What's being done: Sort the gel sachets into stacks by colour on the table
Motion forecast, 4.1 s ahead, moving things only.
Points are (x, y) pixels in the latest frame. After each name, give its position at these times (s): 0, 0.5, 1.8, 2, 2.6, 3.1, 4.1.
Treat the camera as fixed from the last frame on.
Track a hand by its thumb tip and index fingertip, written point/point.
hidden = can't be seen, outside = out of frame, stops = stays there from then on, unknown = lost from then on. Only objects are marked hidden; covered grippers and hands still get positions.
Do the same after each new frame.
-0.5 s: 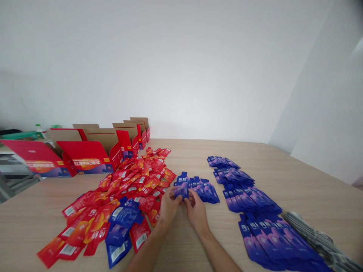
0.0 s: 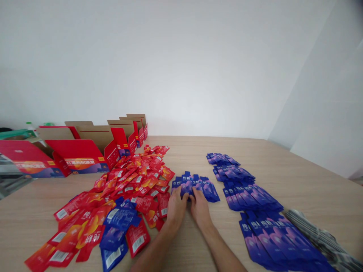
blue gel sachet: (120, 218) (120, 218) (119, 213) (121, 210) (166, 205) (174, 197) (206, 185)
left hand: (185, 193)/(182, 186) (187, 195)/(184, 190) (134, 221)/(139, 208) (136, 212)/(141, 199) (158, 187)/(161, 192) unknown
right hand: (193, 196)/(191, 187) (194, 196)/(190, 191) (161, 215)/(153, 212) (166, 212)/(157, 210) (172, 207)/(171, 201) (179, 199)/(179, 205) (213, 191)/(207, 188)

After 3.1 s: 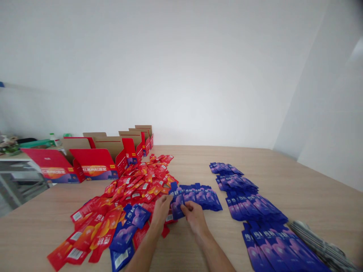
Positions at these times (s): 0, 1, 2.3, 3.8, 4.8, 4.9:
blue gel sachet: (177, 202) (208, 192) hidden hidden hidden hidden
blue gel sachet: (138, 217) (138, 217) (136, 216) (143, 211) (150, 210) (157, 202)
right hand: (181, 205)/(182, 210) (214, 198)/(209, 195) (176, 209)/(170, 207) (170, 205)/(165, 213) (169, 206)/(164, 216) (169, 207)/(165, 212)

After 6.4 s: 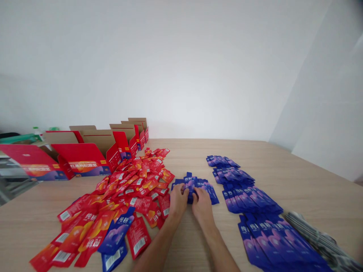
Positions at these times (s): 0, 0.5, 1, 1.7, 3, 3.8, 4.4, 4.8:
blue gel sachet: (117, 232) (117, 232) (117, 232) (110, 236) (165, 206) (192, 183) (197, 187) (198, 188)
left hand: (187, 189)/(185, 184) (191, 191)/(193, 192) (185, 195)/(187, 189) (136, 219)/(134, 210) (165, 188)/(165, 192) (192, 193)/(192, 182) (196, 197)/(197, 187) (196, 198)/(197, 188)
right hand: (196, 194)/(193, 189) (198, 194)/(195, 191) (194, 198)/(193, 189) (164, 217)/(159, 203) (168, 211)/(169, 216) (198, 196)/(196, 186) (203, 197)/(201, 187) (203, 196)/(200, 188)

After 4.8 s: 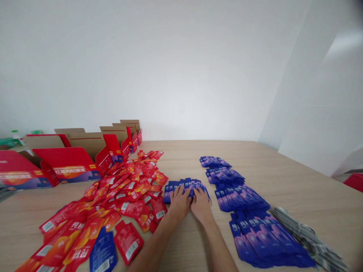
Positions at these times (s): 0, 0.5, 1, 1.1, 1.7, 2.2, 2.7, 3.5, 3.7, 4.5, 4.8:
blue gel sachet: (104, 253) (104, 253) (104, 253) (104, 253) (106, 230) (152, 206) (165, 197) (181, 202) (200, 200) (247, 200) (249, 198)
left hand: (189, 198)/(190, 189) (186, 201)/(186, 189) (145, 218)/(144, 206) (133, 225)/(133, 216) (112, 236)/(117, 223) (143, 208)/(148, 195) (163, 198)/(163, 203) (181, 204)/(180, 209) (200, 205)/(197, 200) (250, 207)/(248, 199) (253, 204)/(249, 199)
right hand: (196, 197)/(193, 189) (195, 197)/(192, 188) (170, 209)/(164, 200) (163, 214)/(157, 205) (152, 224)/(146, 219) (157, 210)/(157, 202) (167, 201)/(168, 206) (189, 207)/(188, 198) (208, 214)/(204, 198) (257, 206)/(249, 197) (257, 203)/(249, 195)

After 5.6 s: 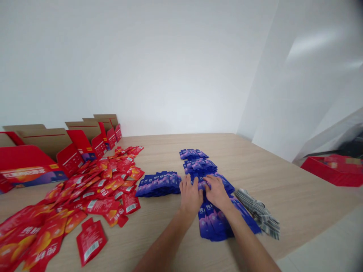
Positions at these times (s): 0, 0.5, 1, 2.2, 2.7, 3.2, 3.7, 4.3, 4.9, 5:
stack of blue gel sachets: (160, 184) (161, 183) (160, 184) (163, 164) (164, 157) (163, 154) (162, 153) (161, 151) (159, 154) (159, 154)
bunch of red gel sachets: hidden (114, 193) (114, 193) (114, 193) (114, 193) (114, 193) (114, 193) (114, 193) (125, 194) (125, 195)
left hand: (199, 190)/(197, 178) (158, 201)/(154, 177) (157, 198)/(156, 179) (163, 173)/(161, 162) (163, 163)/(162, 154) (162, 159)/(161, 151) (162, 158)/(161, 150) (158, 160)/(156, 151) (132, 180)/(124, 171) (129, 181)/(121, 174)
right hand: (207, 185)/(203, 178) (169, 197)/(171, 175) (165, 197)/(166, 175) (167, 173)/(168, 160) (168, 163)/(168, 153) (167, 159)/(167, 150) (167, 158)/(167, 149) (159, 161)/(160, 149) (142, 180)/(144, 169) (136, 181)/(138, 170)

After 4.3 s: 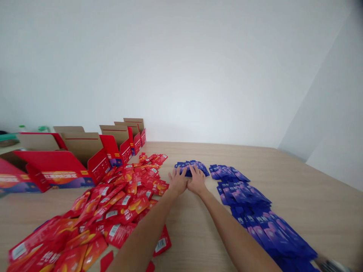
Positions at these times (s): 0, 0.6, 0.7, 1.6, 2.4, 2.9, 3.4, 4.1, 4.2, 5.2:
bunch of red gel sachets: (140, 206) (147, 213) (147, 215) (150, 245) (143, 249) (134, 261) (133, 263) (114, 264) (114, 267) (114, 267)
red gel sachet: hidden hidden hidden hidden (147, 235) (144, 245) (150, 243) (161, 245) (168, 242) (185, 261)
left hand: (188, 181)/(186, 168) (159, 206)/(151, 191) (156, 208)/(147, 194) (169, 225)/(163, 219) (158, 208)/(159, 201) (144, 216)/(146, 212) (156, 257)/(166, 238) (140, 250)/(148, 222) (148, 237)/(153, 217) (190, 265)/(188, 259)
right hand: (190, 181)/(191, 166) (171, 208)/(174, 192) (165, 209)/(167, 193) (173, 222)/(169, 218) (151, 266)/(157, 230) (156, 260)/(153, 233) (173, 248)/(168, 242) (177, 239)/(171, 243) (181, 235)/(176, 239) (187, 234)/(189, 246)

